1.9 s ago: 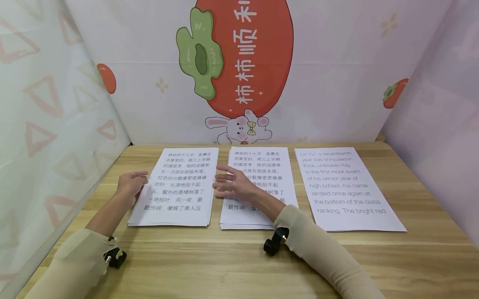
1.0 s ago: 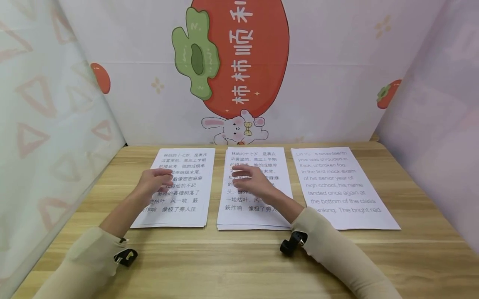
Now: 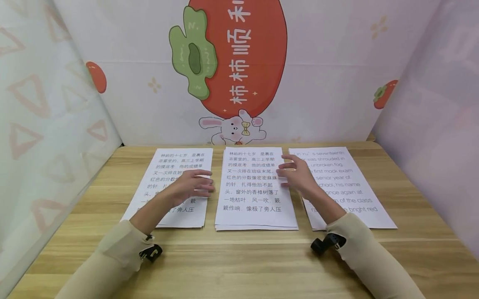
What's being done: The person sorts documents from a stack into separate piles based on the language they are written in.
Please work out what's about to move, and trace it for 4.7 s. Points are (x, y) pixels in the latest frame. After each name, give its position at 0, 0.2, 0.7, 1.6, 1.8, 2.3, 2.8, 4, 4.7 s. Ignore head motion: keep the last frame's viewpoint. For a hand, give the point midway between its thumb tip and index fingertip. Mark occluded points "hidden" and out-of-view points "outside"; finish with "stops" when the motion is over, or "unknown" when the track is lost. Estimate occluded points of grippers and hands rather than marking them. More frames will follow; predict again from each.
white sheet with Chinese text: (254, 184) (254, 184) (254, 184) (256, 184) (255, 184) (255, 183) (255, 184) (251, 180) (245, 176)
left hand: (209, 179) (211, 179) (215, 178) (214, 175) (215, 174) (218, 171) (225, 173) (219, 172) (212, 169)
right hand: (280, 163) (287, 163) (294, 166) (295, 165) (295, 165) (293, 167) (286, 174) (283, 172) (277, 168)

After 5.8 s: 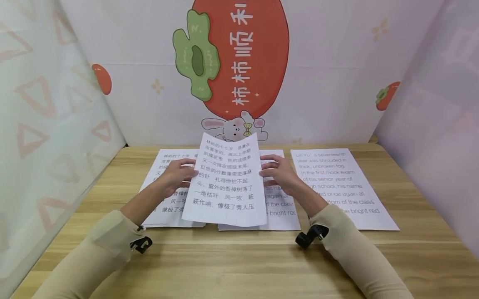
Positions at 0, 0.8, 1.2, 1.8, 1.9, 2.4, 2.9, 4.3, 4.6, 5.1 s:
white sheet with Chinese text: (228, 178) (214, 175) (206, 175) (196, 175) (193, 175) (188, 176) (182, 179) (179, 186) stops
left hand: (196, 167) (180, 169) (172, 167) (160, 168) (158, 169) (153, 170) (147, 170) (143, 173) (159, 172) (192, 174)
right hand: (261, 165) (250, 167) (242, 169) (234, 172) (232, 172) (225, 172) (218, 174) (217, 179) (234, 179) (268, 173)

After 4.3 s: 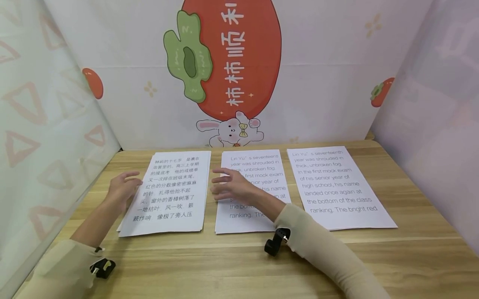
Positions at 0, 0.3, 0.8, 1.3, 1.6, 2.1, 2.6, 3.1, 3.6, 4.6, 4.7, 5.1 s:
left hand: (138, 178) (153, 176) (187, 177) (207, 182) (211, 183) (213, 182) stops
right hand: (213, 181) (230, 180) (264, 173) (287, 168) (292, 170) (294, 170) (294, 171) (294, 171) (294, 172) stops

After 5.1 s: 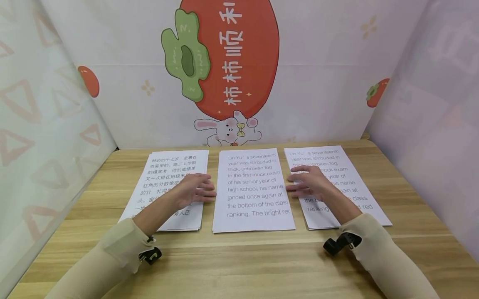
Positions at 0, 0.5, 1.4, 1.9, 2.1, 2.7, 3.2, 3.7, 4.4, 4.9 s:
white sheet with English text: (251, 187) (251, 186) (262, 184) (259, 176) (261, 176) (268, 176) (280, 176) (290, 175) (305, 174) (318, 179)
left hand: (209, 178) (210, 179) (210, 179) (219, 182) (223, 181) (233, 180) (244, 175) (253, 172) (270, 175) (282, 178)
right hand: (291, 174) (282, 178) (292, 178) (293, 174) (294, 173) (306, 168) (315, 166) (326, 167) (343, 168) (354, 170)

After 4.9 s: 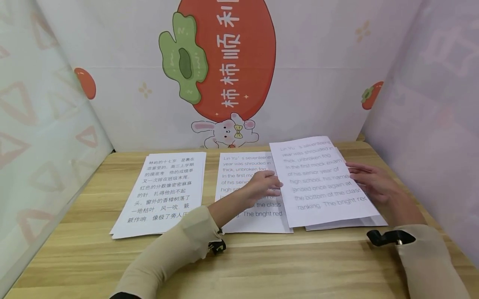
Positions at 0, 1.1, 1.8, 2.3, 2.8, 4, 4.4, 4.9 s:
white sheet with English text: (315, 180) (329, 186) stops
left hand: (279, 179) (296, 180) (293, 181) (274, 174) (252, 172) (214, 172) stops
right hand: (350, 171) (363, 173) (370, 174) (360, 169) (335, 168) (293, 177) stops

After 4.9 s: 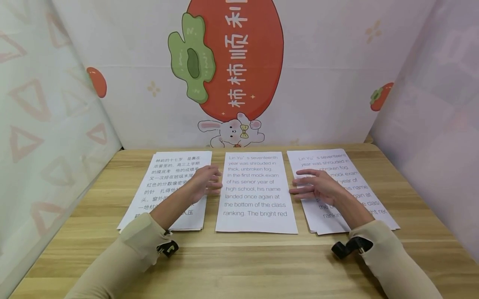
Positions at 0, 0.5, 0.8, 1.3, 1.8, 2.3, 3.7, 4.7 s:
white sheet with English text: (255, 189) (255, 189) (250, 188) (242, 189) (249, 191) (249, 192) (255, 193) (265, 192)
left hand: (218, 171) (218, 171) (219, 170) (215, 172) (217, 171) (214, 174) (223, 179) (234, 176)
right hand: (299, 177) (298, 177) (293, 176) (289, 178) (292, 178) (291, 179) (287, 180) (296, 173)

